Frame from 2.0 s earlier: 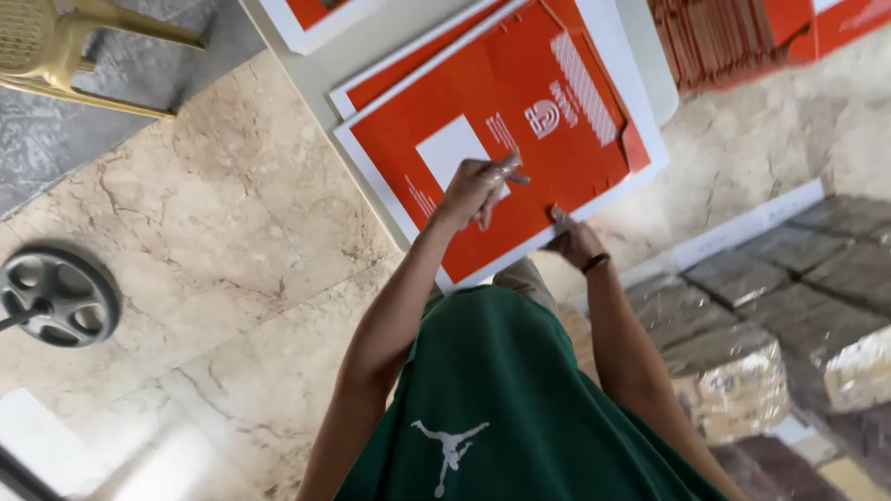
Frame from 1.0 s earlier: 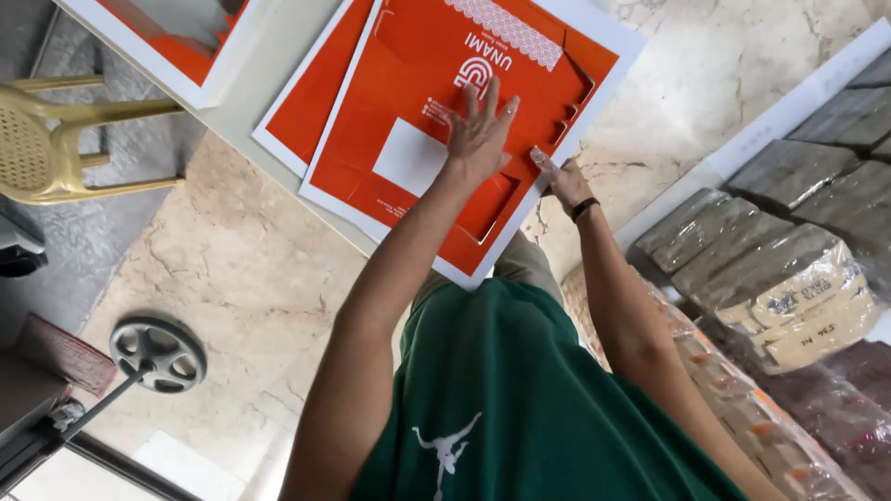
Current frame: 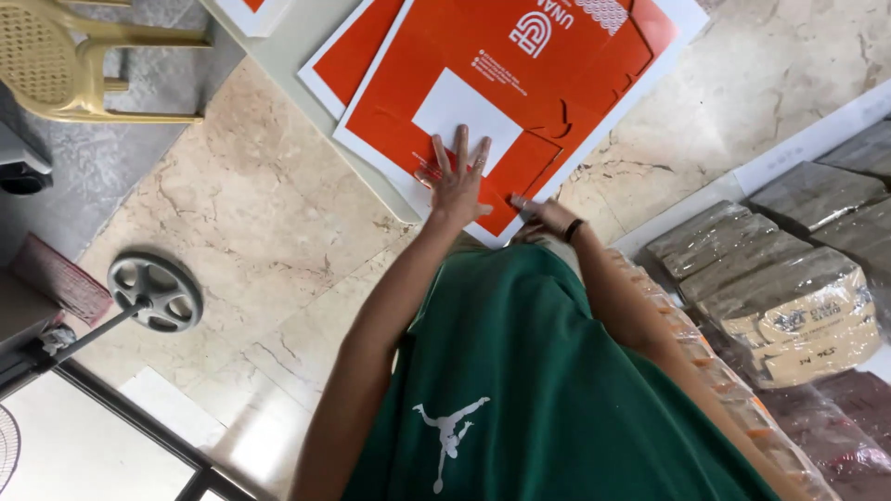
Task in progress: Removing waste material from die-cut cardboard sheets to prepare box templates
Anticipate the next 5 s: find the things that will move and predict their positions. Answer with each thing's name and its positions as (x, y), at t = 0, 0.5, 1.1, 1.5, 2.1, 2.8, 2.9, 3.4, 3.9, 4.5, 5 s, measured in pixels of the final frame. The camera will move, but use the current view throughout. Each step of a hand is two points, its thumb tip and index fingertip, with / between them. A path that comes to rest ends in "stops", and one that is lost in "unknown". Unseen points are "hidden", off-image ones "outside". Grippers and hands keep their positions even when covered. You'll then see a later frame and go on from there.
orange die-cut box template: (508, 84) (499, 93) (508, 79) (520, 85) (513, 129) (481, 123) (483, 115) (476, 106) (469, 93) (470, 97) (488, 101)
left hand: (484, 209)/(487, 139) (462, 189)/(484, 138) (448, 171)/(463, 101) (434, 81)/(396, 50) (423, 143)/(413, 156) (536, 198)/(539, 198) (544, 193)/(546, 193) (584, 147)/(574, 105) (586, 98)/(580, 24) (539, 131)/(551, 85) (518, 157)/(506, 101)
right hand: (507, 197)/(513, 211) (483, 208)/(489, 235) (481, 238)/(482, 215) (527, 181)/(533, 192) (563, 221)/(575, 223) outside outside (596, 94)/(618, 97) (606, 71)/(622, 85) (697, 78)/(653, 112) (571, 137)/(564, 155)

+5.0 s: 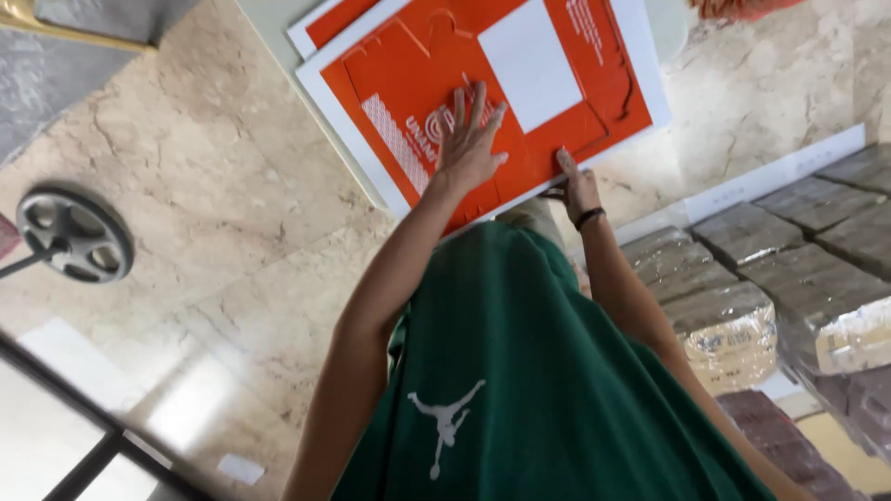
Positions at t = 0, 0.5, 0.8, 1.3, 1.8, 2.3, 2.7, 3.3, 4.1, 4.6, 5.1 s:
left hand: (505, 159)/(503, 101) (505, 162)/(504, 76) (481, 144)/(523, 100) (480, 154)/(539, 133) (497, 138)/(508, 63) (479, 128)/(492, 74) (453, 179)/(420, 118) (402, 180)/(356, 154) (408, 182)/(364, 182) (401, 186)/(358, 182) (399, 190)/(363, 182)
right hand: (560, 150)/(548, 165) (529, 155)/(524, 164) (535, 156)/(529, 159) (521, 138)/(526, 171) (527, 150)/(526, 179) (515, 168)/(503, 173) (449, 208)/(459, 200) (505, 233)/(504, 230) (608, 22)/(628, 1) (606, 24)/outside (611, 43)/(639, 10)

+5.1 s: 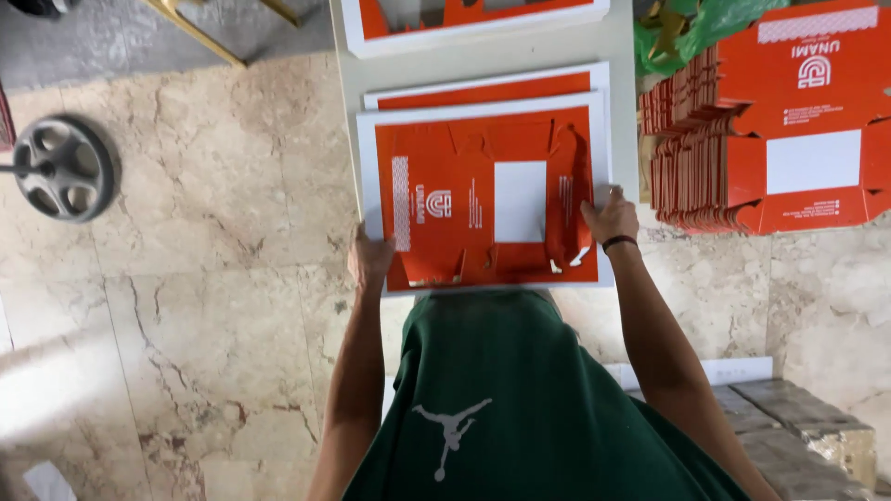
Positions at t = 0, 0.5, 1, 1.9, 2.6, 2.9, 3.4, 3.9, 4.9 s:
orange die-cut box template: (483, 202) (494, 198) (484, 197) (484, 197) (484, 197) (488, 196) (482, 194) (465, 222) (537, 185)
orange and white cardboard waste frame: hidden hidden (491, 101) outside outside stops
left hand: (392, 240)/(365, 224) (399, 241)/(374, 222) (375, 158)/(340, 140) outside (403, 67)/(394, 14) (396, 157)/(357, 133) (422, 205)/(387, 183) (379, 217)/(365, 193) (445, 172)/(439, 144)
right hand: (585, 205)/(609, 193) (597, 205)/(622, 196) (613, 108)/(645, 89) outside (527, 40)/outside (574, 172)/(597, 143) (560, 192)/(583, 169) (555, 209)/(566, 198) (632, 226)/(642, 220)

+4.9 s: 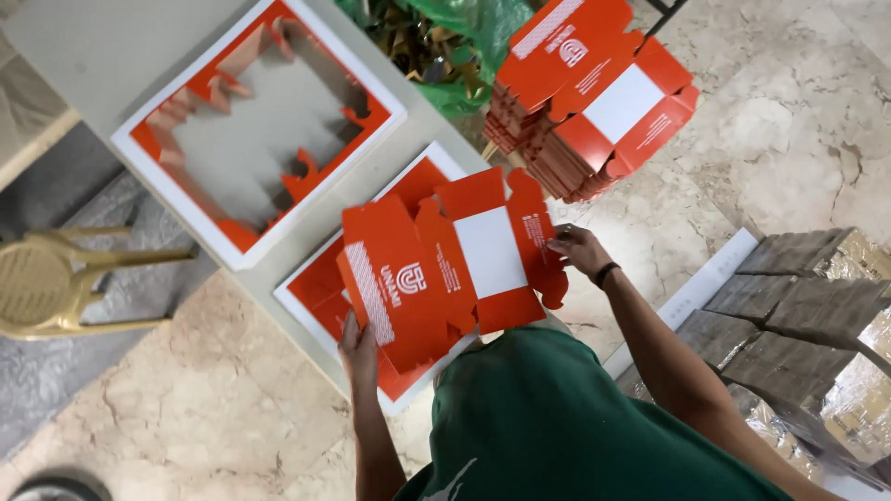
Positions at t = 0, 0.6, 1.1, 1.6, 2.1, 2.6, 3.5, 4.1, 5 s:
orange die-cut box template: (452, 267) (611, 62) (597, 81) stops
orange printed die-cut sheet with white border: (334, 285) (334, 285) (334, 285) (334, 285) (405, 278) (419, 265) (417, 267) (415, 275) (411, 275)
left hand: (373, 318)/(353, 299) (515, 15)/outside (517, 85)/(496, 67) (510, 80)/(492, 52) (364, 358)/(339, 359) (358, 366)/(343, 361) (358, 362)/(349, 361) (380, 375)/(348, 386) (362, 370)/(351, 372)
right hand: (545, 243)/(549, 231) (681, 136)/(683, 138) (643, 140)/(655, 148) (676, 139)/(666, 151) (528, 252)/(537, 245) (525, 257)/(538, 242) (527, 258)/(540, 246) (523, 258)/(539, 249) (522, 261)/(532, 247)

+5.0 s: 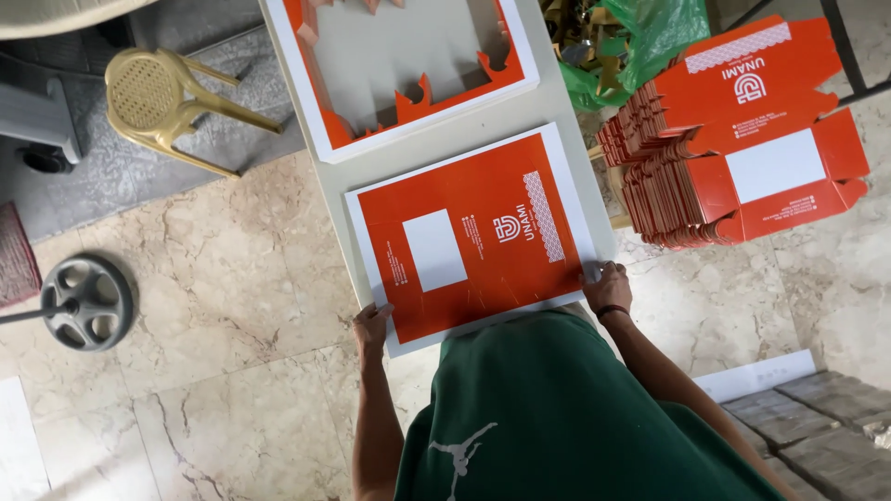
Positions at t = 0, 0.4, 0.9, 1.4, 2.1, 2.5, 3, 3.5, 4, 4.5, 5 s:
orange printed die-cut sheet with white border: (471, 239) (464, 239) (452, 248) (455, 248) (463, 246) (469, 232) (465, 233) (462, 229) (470, 247) (482, 257) (491, 248)
left hand: (393, 302)/(381, 299) (401, 313)/(400, 306) (385, 323)/(371, 310) (392, 341)/(372, 320) (556, 258)/(520, 213) (523, 244)/(520, 198) (509, 233)/(513, 187) (506, 211)/(513, 174) (450, 199)/(440, 167) (476, 332)/(528, 300) (498, 296)/(535, 270)
right hand: (582, 277)/(598, 268) (580, 275)/(598, 266) (572, 295)/(575, 309) (565, 277)/(573, 286) (575, 298)/(583, 302) (582, 211)/(583, 225) (513, 155)/(536, 169) (619, 164)/(612, 187) (518, 310)/(510, 330) (517, 315)/(509, 333) (528, 305)/(525, 329)

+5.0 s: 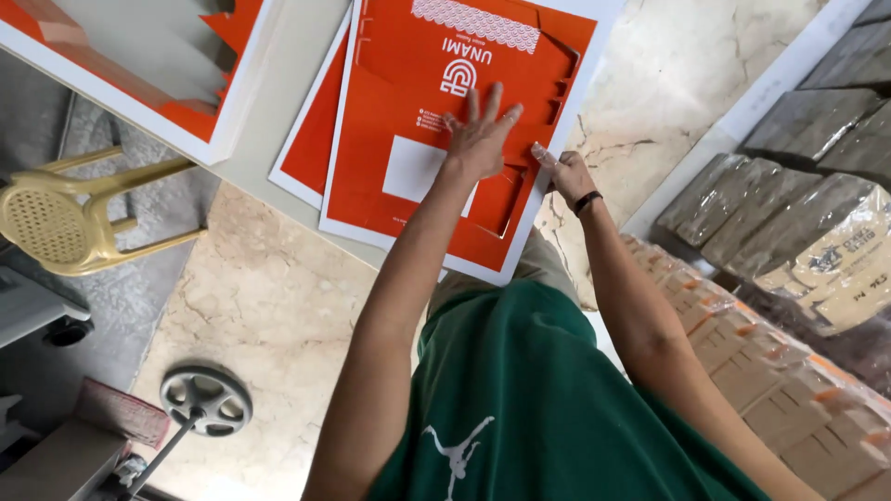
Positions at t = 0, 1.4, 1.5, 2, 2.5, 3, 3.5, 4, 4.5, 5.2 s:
orange printed die-cut sheet with white border: (452, 122) (449, 134) (449, 128) (447, 132) (453, 130) (475, 155) (418, 137) (435, 167) (418, 172) (422, 151)
left hand: (500, 166)/(518, 109) (476, 241)/(468, 174) (468, 238)/(469, 174) (447, 235)/(438, 165) (433, 195)/(415, 152) (399, 207)/(388, 209) (443, 264)/(440, 254) (553, 214)/(573, 205) (544, 171)/(515, 109) (531, 118)/(506, 70)
right hand: (536, 150)/(550, 177) (496, 241)/(519, 257) (490, 245)/(513, 260) (478, 258)/(497, 270) (484, 265)/(506, 285) (540, 228)/(552, 221) (572, 172)/(577, 173) (459, 47)/outside (532, 137)/(544, 127) (565, 63)/(580, 97)

